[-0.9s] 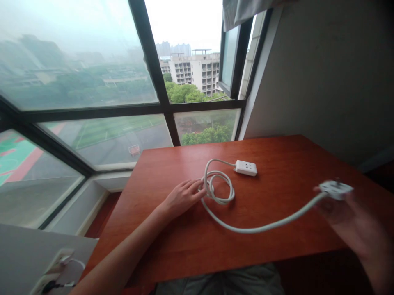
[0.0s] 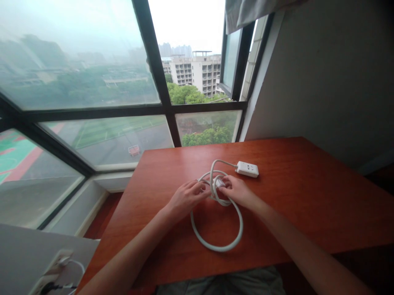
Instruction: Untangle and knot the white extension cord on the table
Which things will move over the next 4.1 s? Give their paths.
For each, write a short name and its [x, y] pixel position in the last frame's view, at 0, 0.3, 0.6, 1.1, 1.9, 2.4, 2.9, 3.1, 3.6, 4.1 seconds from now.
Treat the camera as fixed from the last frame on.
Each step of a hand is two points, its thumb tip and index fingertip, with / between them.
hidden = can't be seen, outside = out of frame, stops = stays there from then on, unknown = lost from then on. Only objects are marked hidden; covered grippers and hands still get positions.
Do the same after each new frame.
white extension cord: [214, 190] [214, 191] [215, 190] [214, 189] [205, 168] [207, 172] [203, 177] [203, 179] [199, 171] [214, 161]
left hand: [203, 196]/[215, 192] [200, 198]/[214, 195] [205, 188]/[207, 170] [209, 187]/[208, 177] [160, 156]/[153, 159] [183, 171]/[180, 165] [181, 170]/[178, 164] [181, 170]/[176, 165] [155, 156]/[150, 160] [186, 169]/[185, 163]
right hand: [220, 189]/[218, 182] [213, 184]/[208, 184] [217, 185]/[210, 184] [235, 172]/[232, 161] [266, 154]/[259, 161] [234, 155]/[233, 160] [211, 168]/[218, 166] [208, 173]/[214, 170] [240, 155]/[240, 161] [260, 151]/[257, 156]

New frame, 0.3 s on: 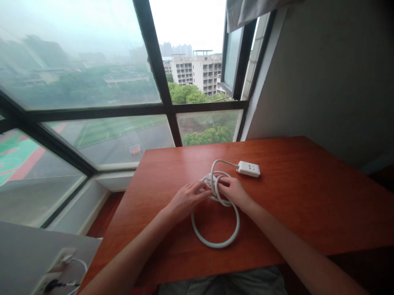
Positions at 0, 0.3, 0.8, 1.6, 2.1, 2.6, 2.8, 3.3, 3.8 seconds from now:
white extension cord: [215, 190] [216, 190] [215, 188] [206, 168] [208, 171] [204, 176] [204, 178] [200, 170] [215, 160]
left hand: [202, 197]/[215, 194] [206, 187]/[208, 170] [210, 187]/[209, 176] [161, 156]/[154, 159] [184, 170]/[181, 164] [182, 169]/[179, 163] [182, 169]/[177, 164] [157, 156]/[152, 159] [187, 168]/[186, 162]
right hand: [214, 183]/[209, 183] [218, 185]/[211, 184] [236, 172]/[233, 161] [267, 154]/[261, 161] [236, 154]/[234, 160] [212, 167]/[219, 165] [209, 173]/[216, 170] [241, 154]/[241, 160] [261, 150]/[258, 156]

